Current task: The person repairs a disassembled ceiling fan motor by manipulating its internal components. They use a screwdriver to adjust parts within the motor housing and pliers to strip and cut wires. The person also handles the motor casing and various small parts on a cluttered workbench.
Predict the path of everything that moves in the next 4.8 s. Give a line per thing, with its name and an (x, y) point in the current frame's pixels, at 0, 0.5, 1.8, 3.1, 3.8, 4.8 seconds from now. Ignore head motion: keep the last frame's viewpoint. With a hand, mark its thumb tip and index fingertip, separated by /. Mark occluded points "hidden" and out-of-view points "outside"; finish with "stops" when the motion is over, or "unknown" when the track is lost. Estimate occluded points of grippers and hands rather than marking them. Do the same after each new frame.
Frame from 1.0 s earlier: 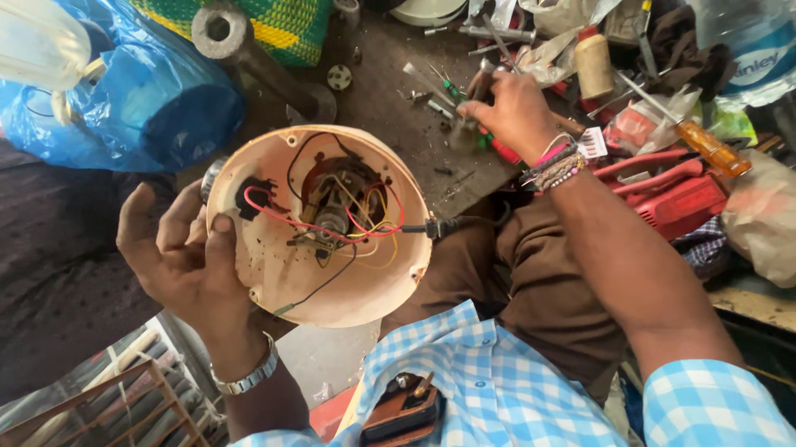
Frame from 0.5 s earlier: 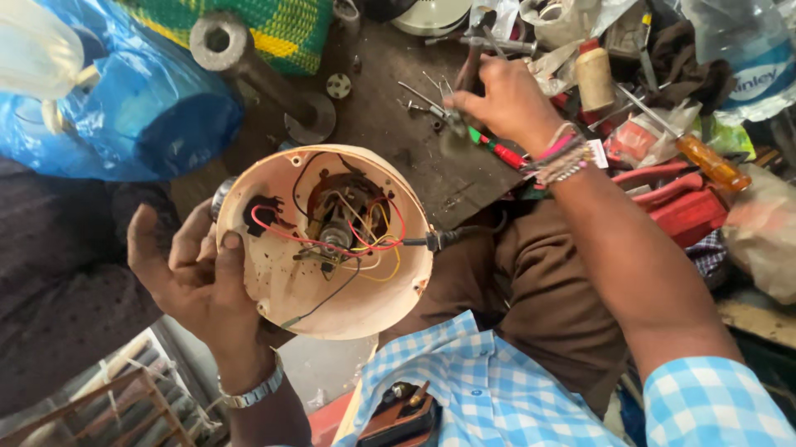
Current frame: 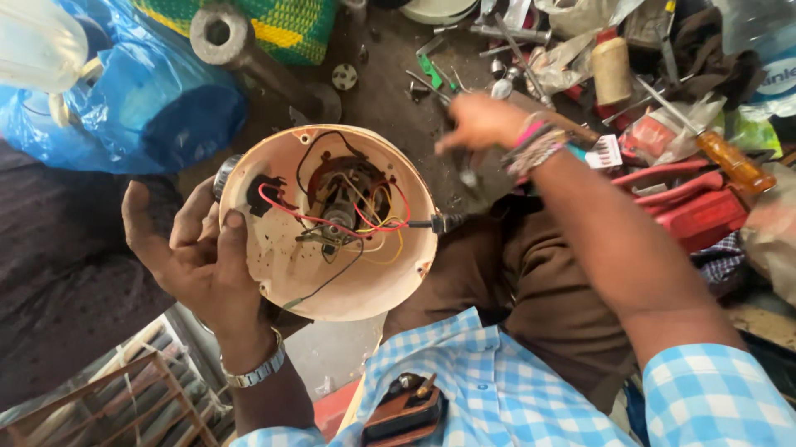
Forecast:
cream round motor housing with wires: (328, 222) (329, 220) (325, 221) (443, 178) (466, 136) (466, 136)
dark-handled cleaning brush: (460, 151) (430, 122) (417, 118) (485, 21) (571, 56) (571, 56)
left hand: (233, 214)/(138, 199) (229, 215)/(120, 198) (223, 210)/(109, 197) (356, 156)/(292, 116) (315, 141)/(289, 115) (350, 175)/(348, 168)
right hand: (434, 134)/(457, 114) (415, 118)/(433, 105) (400, 122)/(404, 110) outside (646, 16)/(657, 16) (770, 85)/(794, 62)

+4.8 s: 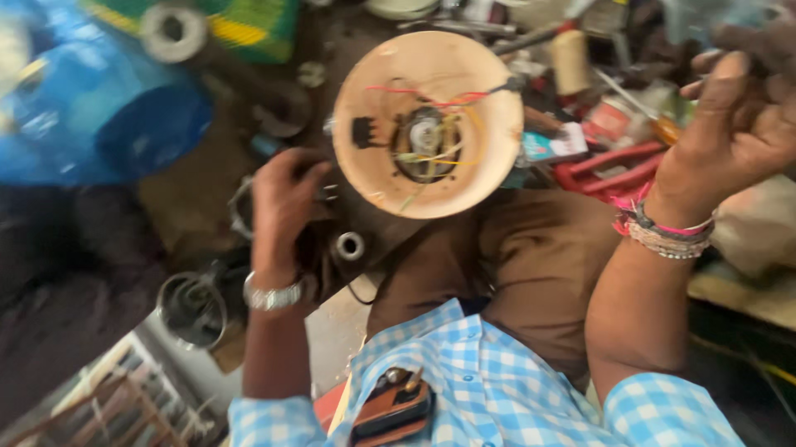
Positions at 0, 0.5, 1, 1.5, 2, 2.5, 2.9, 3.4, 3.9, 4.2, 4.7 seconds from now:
red-handled pliers: (609, 170) (609, 170) (613, 170) (660, 222) (524, 265) (500, 225) (459, 141) (386, 85) (388, 90) (390, 84) (394, 84)
small wire piece: hidden (357, 197) (424, 240) (461, 237) (447, 231) (437, 224) hidden hidden hidden hidden hidden
left hand: (327, 169)/(324, 162) (345, 197)/(341, 188) (416, 246)/(418, 235) (446, 241)/(451, 231) (436, 227)/(443, 214) (426, 215)/(422, 199) (382, 181)/(370, 163) (358, 146)/(345, 115) (362, 147)/(345, 115) (358, 147)/(342, 114) (361, 151)/(348, 117)
right hand: (715, 64)/(735, 42) (694, 201)/(697, 187) (623, 181)/(620, 140) (738, 248)/(725, 219) (719, 233)/(700, 187) (707, 218)/(698, 192) (629, 111)/(621, 97) (397, 40)/(381, 23) (397, 48)/(377, 14) (405, 39)/(384, 6) (412, 34)/(396, 9)

